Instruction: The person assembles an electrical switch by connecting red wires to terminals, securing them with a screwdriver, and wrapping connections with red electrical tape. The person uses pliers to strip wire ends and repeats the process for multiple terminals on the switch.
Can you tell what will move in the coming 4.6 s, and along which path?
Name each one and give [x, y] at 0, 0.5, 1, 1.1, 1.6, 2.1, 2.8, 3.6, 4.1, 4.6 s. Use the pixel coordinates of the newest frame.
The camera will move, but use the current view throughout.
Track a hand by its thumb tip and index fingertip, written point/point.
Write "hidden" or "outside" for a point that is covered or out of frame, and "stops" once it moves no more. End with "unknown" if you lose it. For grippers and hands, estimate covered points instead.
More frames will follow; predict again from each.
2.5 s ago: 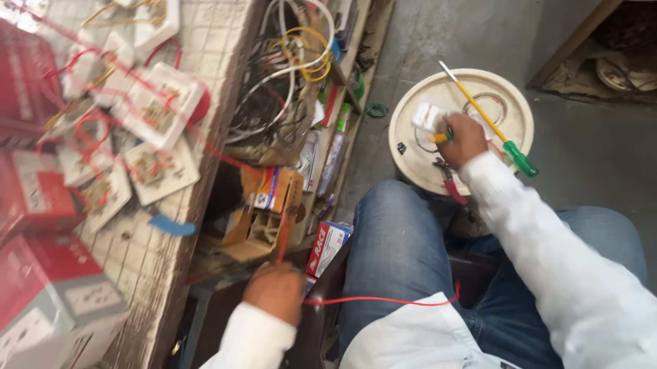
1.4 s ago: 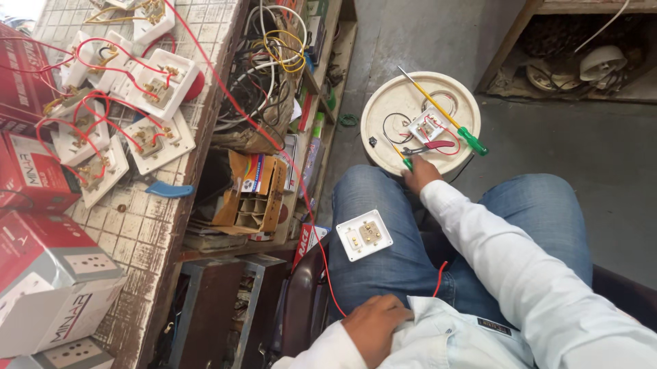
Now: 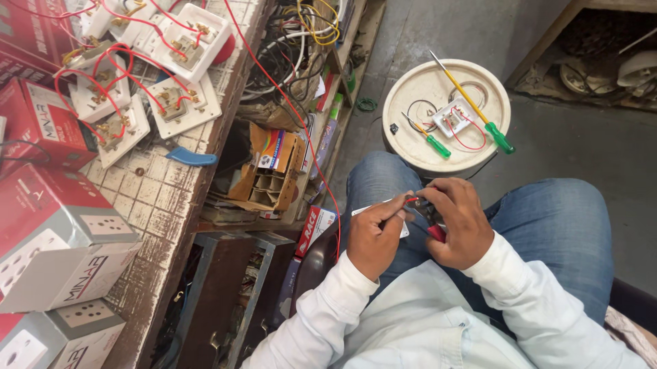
white switch plate: [378, 215] [378, 215] [378, 215] [378, 215] [378, 215] [463, 247] [424, 268] [424, 268] [424, 268] hidden
long red wire: [308, 144] [316, 142] [316, 146] [315, 146] [308, 153] [305, 147] [316, 131] [364, 147] [486, 143] [439, 128]
red-handled wire stripper pliers: [430, 218] [432, 222] [429, 197] [437, 174] [446, 195] [459, 143] [470, 148] stops
left hand: [400, 213]/[409, 194] [426, 218]/[396, 228] [417, 210]/[391, 229] [422, 218]/[396, 222] [435, 245]/[430, 228] [428, 235]/[429, 219] [396, 188]/[403, 188] [442, 226]/[436, 219] [419, 235]/[427, 227] [427, 238]/[433, 234]
right hand: [435, 234]/[423, 192] [433, 237]/[430, 204] [430, 218]/[419, 199] [433, 185]/[428, 172] [447, 184]/[446, 178] [443, 159]/[458, 134] [427, 190]/[418, 182] [446, 217]/[475, 221] [446, 236]/[467, 238] [447, 251]/[450, 249]

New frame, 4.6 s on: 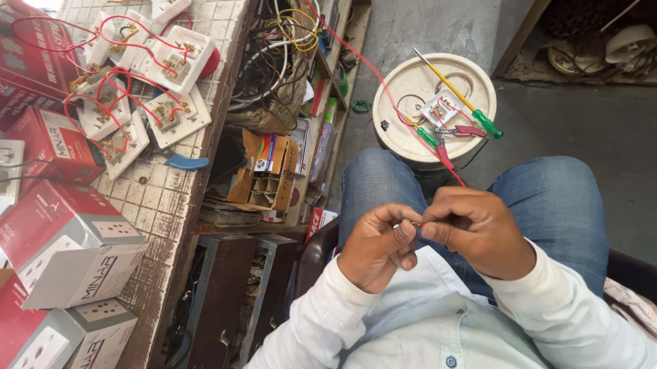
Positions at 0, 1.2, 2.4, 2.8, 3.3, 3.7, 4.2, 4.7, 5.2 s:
white switch plate: hidden [388, 241] [387, 240] [384, 240] [383, 244] [382, 245] [382, 245] [377, 254] [374, 258]
long red wire: [406, 118] [407, 151] [409, 154] [407, 159] [396, 160] [389, 162] [393, 166] [352, 131] [347, 136]
left hand: [405, 223]/[412, 219] [382, 257]/[392, 236] [387, 264]/[384, 256] [384, 269]/[384, 249] [381, 269]/[381, 260] [378, 272]/[379, 249] [377, 269]/[377, 249] [373, 256]/[376, 252] [377, 251]/[370, 253]
right hand: [425, 233]/[429, 232] [408, 251]/[402, 244] [408, 252]/[394, 244] [395, 255]/[394, 248] [401, 260]/[393, 253] [392, 262]/[386, 253] [394, 261]/[392, 254] [395, 260]/[394, 253] [392, 254]/[392, 247]

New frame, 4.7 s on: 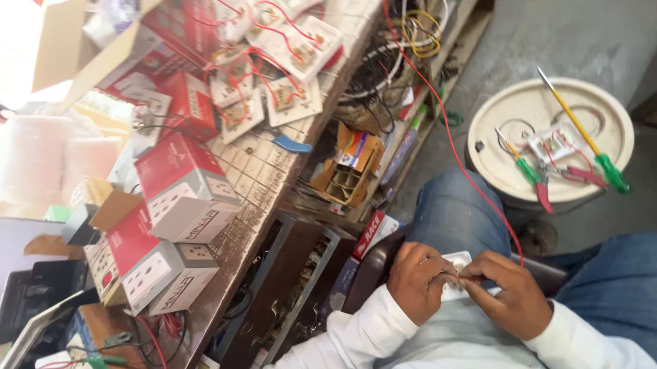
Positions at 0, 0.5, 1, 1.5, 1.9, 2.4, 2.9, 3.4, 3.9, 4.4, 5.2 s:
white switch plate: [454, 276] [449, 276] [450, 276] [450, 279] [449, 279] [444, 272] [444, 280] [441, 284] [439, 275] [442, 278] [444, 251]
long red wire: [452, 144] [445, 148] [456, 167] [486, 189] [491, 187] [478, 193] [467, 186] [458, 175] [453, 157] [469, 181] [465, 163]
left hand: [445, 275]/[449, 273] [451, 272]/[442, 272] [446, 279]/[439, 268] [439, 292]/[449, 281] [443, 294]/[448, 284] [437, 295]/[439, 286] [439, 298]/[439, 288] [439, 304]/[440, 295] [435, 299]/[437, 290] [438, 298]/[445, 291] [442, 269]/[441, 260]
right hand: [466, 286]/[466, 279] [464, 279]/[465, 271] [464, 283]/[466, 276] [466, 295]/[463, 286] [464, 299]/[459, 291] [458, 298]/[451, 290] [451, 298]/[447, 285] [450, 305]/[446, 293] [449, 290]/[443, 278] [453, 298]/[452, 281] [556, 182]/[556, 172]

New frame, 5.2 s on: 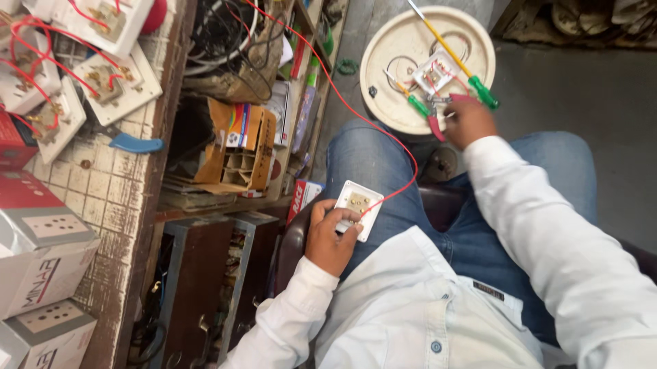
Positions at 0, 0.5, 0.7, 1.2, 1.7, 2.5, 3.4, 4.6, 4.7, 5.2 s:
white switch plate: [357, 209] [366, 200] [363, 199] [370, 195] [369, 194] [370, 194] [373, 202] [372, 195] [371, 195] [367, 199]
small green-handled screwdriver: [409, 95] [397, 106] [393, 82] [268, 233] [279, 251] [290, 262] [333, 267] [278, 256] [287, 253] [307, 238]
left hand: [358, 228]/[356, 219] [365, 222]/[362, 209] [366, 220]/[363, 208] [374, 218]/[371, 208] [372, 218]/[372, 209] [374, 216]/[373, 209] [374, 225]/[378, 218] [371, 216]/[375, 209] [370, 217]/[375, 210] [362, 217]/[368, 205]
right hand: [445, 118]/[444, 108] [425, 109]/[429, 105] [426, 96]/[432, 93] [425, 225]/[418, 207] [439, 237]/[409, 224] [411, 237]/[418, 225] [430, 240]/[408, 220] [427, 238]/[398, 219] [424, 240]/[399, 221] [410, 223]/[402, 207]

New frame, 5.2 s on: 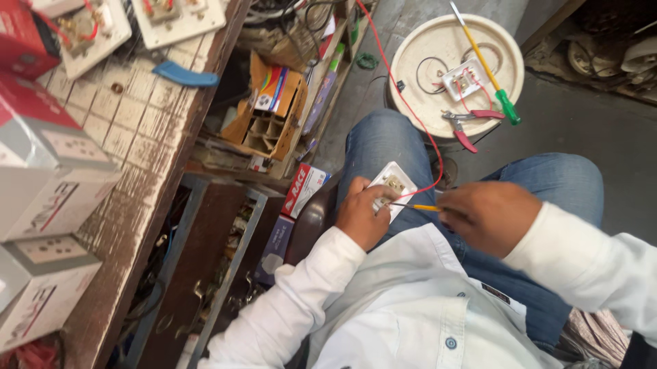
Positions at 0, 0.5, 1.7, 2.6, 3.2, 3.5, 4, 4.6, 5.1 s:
white switch plate: [391, 190] [398, 190] [390, 206] [395, 211] [399, 222] [399, 222] [398, 214] [397, 205] [404, 204]
long red wire: [409, 108] [416, 96] [406, 88] [406, 92] [385, 77] [380, 70] [357, 85] [366, 101] [357, 105]
red-handled wire stripper pliers: [463, 122] [463, 122] [486, 104] [429, 219] [464, 209] [469, 205] [457, 194] [437, 222] [425, 227]
small green-handled screwdriver: [433, 208] [445, 186] hidden hidden hidden hidden hidden hidden hidden
left hand: [385, 208]/[394, 196] [415, 211]/[410, 191] [398, 176]/[410, 176] [409, 191]/[421, 190] [428, 178]/[431, 169] [439, 184]/[443, 175] [450, 203]/[422, 188] [401, 219]/[392, 204] [399, 213]/[398, 206]
right hand: [445, 219]/[437, 203] [441, 204]/[453, 187] [467, 126]/[494, 84] [435, 245]/[427, 212] [463, 226]/[468, 179] [465, 223]/[470, 174] [463, 210]/[462, 181] [443, 247]/[439, 200] [431, 252]/[429, 207]

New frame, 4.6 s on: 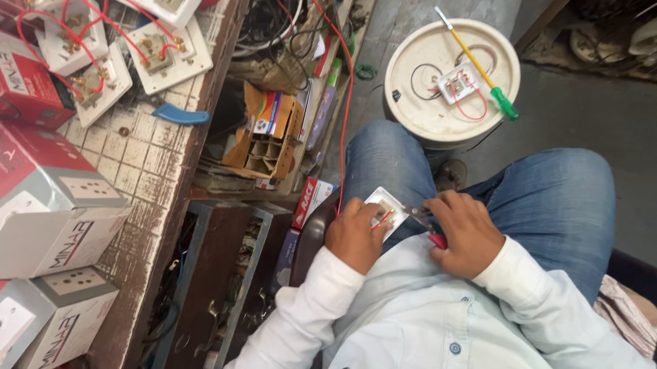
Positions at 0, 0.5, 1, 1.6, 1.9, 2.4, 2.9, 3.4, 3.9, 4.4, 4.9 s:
white switch plate: [383, 212] [390, 211] [386, 211] [383, 208] [384, 209] [403, 209] [403, 209] [403, 209] [403, 209] [396, 210] [397, 209]
long red wire: [346, 118] [339, 122] [338, 128] [337, 125] [334, 126] [350, 98] [429, 95] [490, 96] [525, 136] [427, 124] [430, 128]
red-handled wire stripper pliers: [427, 225] [415, 231] [416, 224] [413, 229] [447, 155] [455, 127] [471, 124] stops
left hand: [391, 225]/[381, 212] [390, 220]/[388, 213] [387, 220]/[387, 215] [384, 221]/[384, 215] [386, 220]/[383, 215] [360, 205]/[371, 196] [434, 223]/[436, 199] [423, 220]/[413, 220] [404, 208]/[397, 208] [374, 224]/[385, 210] [384, 231]/[382, 217]
right hand: [436, 249]/[426, 204] [424, 255]/[417, 211] [428, 243]/[416, 209] [422, 245]/[414, 214] [440, 176]/[451, 143] [437, 128]/[449, 113] [436, 216]/[429, 203] [429, 220]/[448, 217] [418, 215]/[430, 209] [404, 215]/[401, 208] [400, 219]/[400, 214]

